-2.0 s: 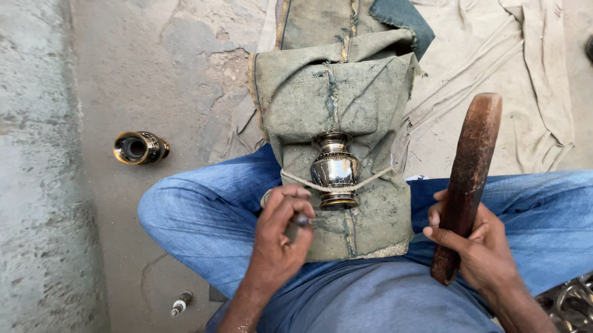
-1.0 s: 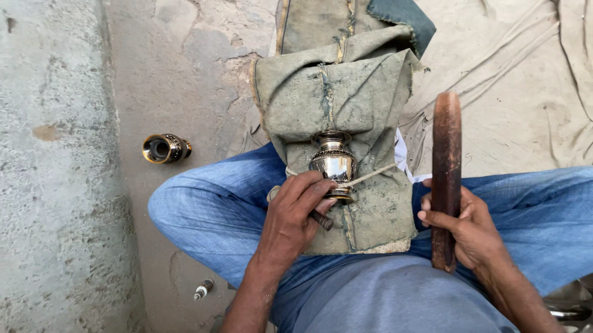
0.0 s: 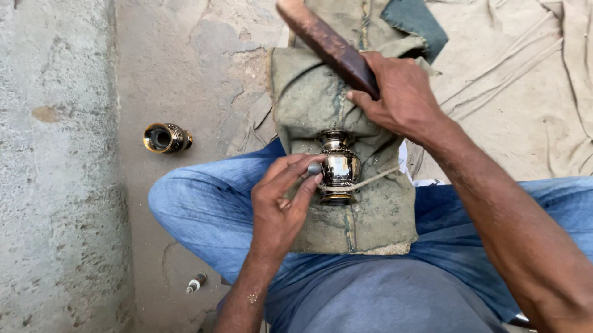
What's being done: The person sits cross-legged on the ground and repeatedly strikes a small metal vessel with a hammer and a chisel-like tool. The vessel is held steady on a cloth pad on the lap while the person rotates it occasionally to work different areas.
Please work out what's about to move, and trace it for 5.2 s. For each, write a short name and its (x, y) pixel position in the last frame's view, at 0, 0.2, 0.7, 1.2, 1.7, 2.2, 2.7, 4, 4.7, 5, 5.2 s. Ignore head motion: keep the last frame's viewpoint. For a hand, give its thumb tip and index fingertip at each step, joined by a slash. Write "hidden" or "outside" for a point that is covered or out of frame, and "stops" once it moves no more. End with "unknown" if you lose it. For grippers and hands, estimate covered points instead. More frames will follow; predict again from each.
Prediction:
wooden mallet stick: (335, 51) (340, 57) (530, 99) (455, 129) (466, 98) (457, 138) (564, 123) (465, 152) (482, 131) (468, 153) (538, 131)
dark metal chisel: (313, 169) (303, 155) (331, 153) (343, 152) (343, 151) (344, 151) (344, 145) (367, 147) stops
left hand: (316, 179)/(318, 158) (315, 164)/(314, 152) (343, 172)/(333, 143) (351, 173)/(336, 139) (352, 176)/(338, 140) (350, 174)/(338, 137) (354, 167)/(345, 138) (360, 173)/(365, 137) (360, 175)/(364, 139) (360, 176)/(365, 140) (363, 170)/(365, 135)
right hand: (351, 95)/(362, 64) (356, 101)/(369, 64) (477, 137)/(492, 116) (495, 163)/(481, 123) (502, 164)/(490, 118) (491, 168)/(474, 121) (499, 145)/(515, 131) (476, 194)/(474, 153) (478, 180)/(479, 161) (475, 186)/(476, 157) (486, 191)/(495, 182)

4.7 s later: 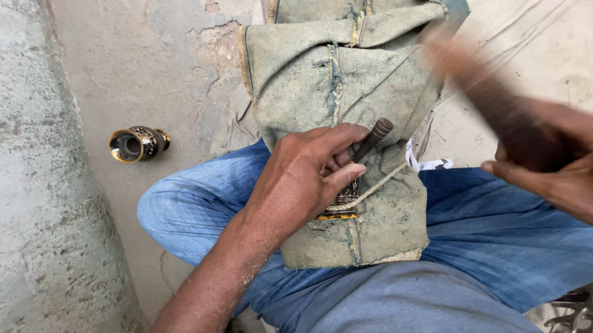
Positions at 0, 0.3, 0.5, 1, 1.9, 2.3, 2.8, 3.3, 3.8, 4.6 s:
wooden mallet stick: (498, 104) (482, 131) (561, 96) (478, 136) (502, 93) (504, 83) (475, 113) (510, 72) (569, 61) (506, 56)
dark metal chisel: (371, 142) (372, 143) (371, 140) (373, 143) (369, 136) (362, 130) (364, 130) (368, 131) (365, 129) (361, 125)
left hand: (362, 174)/(365, 131) (362, 174)/(366, 133) (366, 170)/(366, 128) (363, 172)/(368, 133) (361, 170)/(362, 129) (361, 165)/(359, 125) (362, 165)/(359, 120) (362, 167)/(362, 123) (362, 166)/(361, 123) (361, 159)/(354, 118)
right hand: (493, 161)/(494, 139) (490, 167)/(491, 135) (498, 167)/(508, 156) (496, 172)/(493, 129) (506, 161)/(504, 108) (515, 151)/(540, 84) (505, 164)/(488, 104) (511, 143)/(505, 85) (517, 146)/(508, 90) (514, 128)/(504, 67)

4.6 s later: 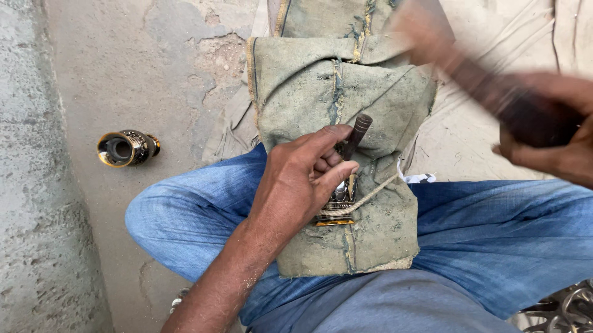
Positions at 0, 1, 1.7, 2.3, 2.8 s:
wooden mallet stick: (484, 81) (541, 79) (484, 108) (498, 132) (542, 113)
dark metal chisel: (356, 137) (360, 139) (364, 140) (370, 145) (331, 129)
left hand: (355, 170)/(349, 130) (359, 172)/(357, 130) (360, 172)/(360, 128) (364, 177)/(367, 133) (345, 157)/(336, 129)
right hand: (491, 146)/(482, 91) (490, 142)/(508, 126) (499, 163)/(498, 107) (503, 178)/(495, 131) (492, 164)/(509, 125)

